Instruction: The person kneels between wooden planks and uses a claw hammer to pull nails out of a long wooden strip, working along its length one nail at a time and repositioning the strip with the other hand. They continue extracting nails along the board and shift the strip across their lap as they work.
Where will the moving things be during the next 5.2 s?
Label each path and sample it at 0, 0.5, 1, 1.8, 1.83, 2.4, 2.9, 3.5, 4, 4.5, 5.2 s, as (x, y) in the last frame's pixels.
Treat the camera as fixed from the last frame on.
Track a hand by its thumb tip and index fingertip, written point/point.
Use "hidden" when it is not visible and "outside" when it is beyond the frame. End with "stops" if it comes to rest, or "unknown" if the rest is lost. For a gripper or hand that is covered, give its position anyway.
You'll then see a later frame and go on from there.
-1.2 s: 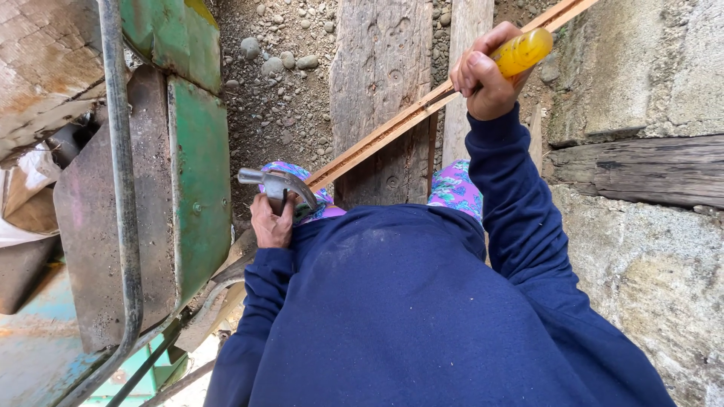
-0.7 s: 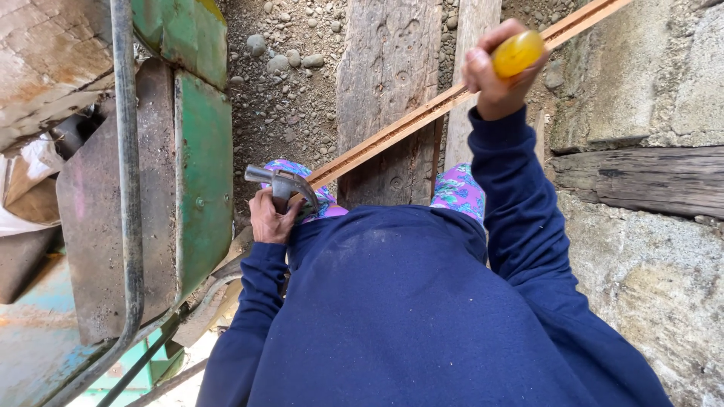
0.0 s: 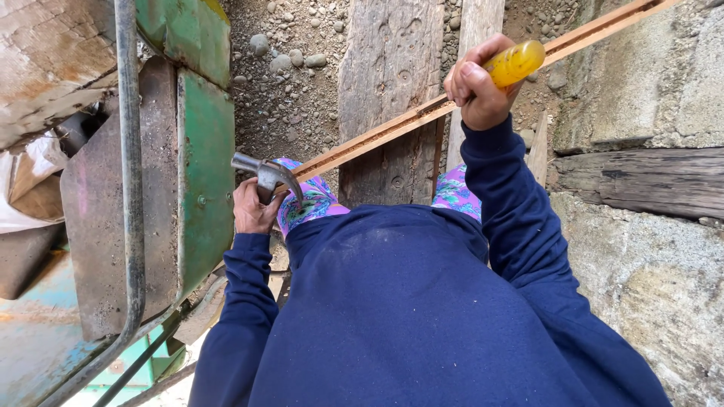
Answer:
claw hammer: (268, 177) (264, 173) (262, 178) (263, 181) (293, 165) (242, 195) (213, 271) (239, 208) (275, 170) (275, 172) (279, 162)
yellow-handled chisel: (509, 67) (500, 72) (466, 87) (384, 124) (380, 125) (352, 137) (338, 146) (325, 150) (323, 155) (339, 154) (346, 154)
long grooved wooden strip: (443, 104) (437, 107) (425, 112) (452, 104) (452, 104) (452, 104) (452, 104) (452, 104) (460, 107) (464, 106) (464, 115)
left hand: (284, 195)/(257, 182) (282, 191)/(258, 178) (282, 194)/(256, 181) (298, 221)/(286, 184) (321, 205)/(302, 181) (306, 204)/(294, 189) (285, 243)/(276, 237) (275, 214)/(269, 207) (292, 184)/(290, 194) (292, 187)/(289, 200) (301, 179)/(272, 168)
right hand: (469, 63)/(476, 64) (463, 69)/(472, 65) (430, 81)/(439, 80) (361, 116)/(373, 118) (358, 118)/(371, 118) (346, 143)/(352, 126) (332, 154)/(342, 134) (331, 151)/(332, 139) (331, 155)/(335, 144) (339, 157)/(344, 145) (345, 154)/(354, 145)

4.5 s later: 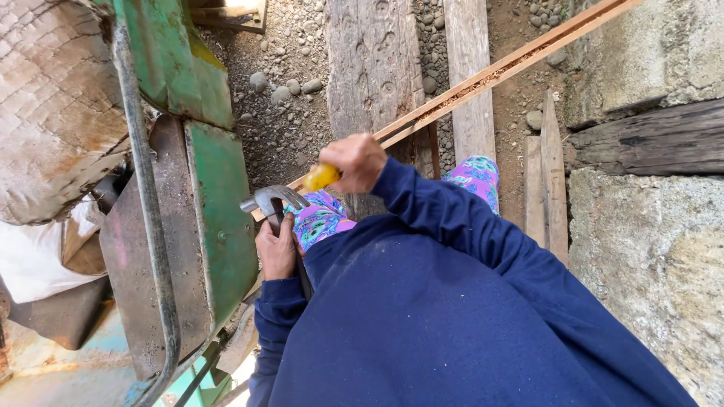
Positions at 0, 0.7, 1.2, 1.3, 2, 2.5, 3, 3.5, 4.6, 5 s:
claw hammer: (271, 203) (273, 193) (266, 171) (266, 175) (276, 185) (275, 197) (264, 200) (269, 215) (265, 211) (265, 209)
yellow-handled chisel: (324, 176) (332, 174) (330, 184) (329, 184) (463, 156) (426, 80) (411, 53) (323, 206) (326, 191) (331, 185)
long grooved wooden strip: (441, 104) (443, 113) (463, 122) (464, 128) (443, 145) (427, 84) (406, 75) (404, 81) (399, 86) (398, 83)
left hand: (290, 214)/(289, 227) (297, 205)/(268, 200) (290, 194)/(258, 171) (289, 194)/(256, 174) (294, 199)/(261, 176) (297, 210)/(279, 207) (281, 206)/(267, 215) (287, 223)/(274, 228) stops
right hand: (325, 179)/(327, 167) (332, 174)/(338, 164) (332, 189)/(334, 173) (332, 191)/(333, 175) (454, 165)/(451, 124) (432, 99)/(415, 76) (404, 75)/(406, 52) (333, 197)/(314, 193) (328, 193)/(313, 181) (329, 186)/(319, 177)

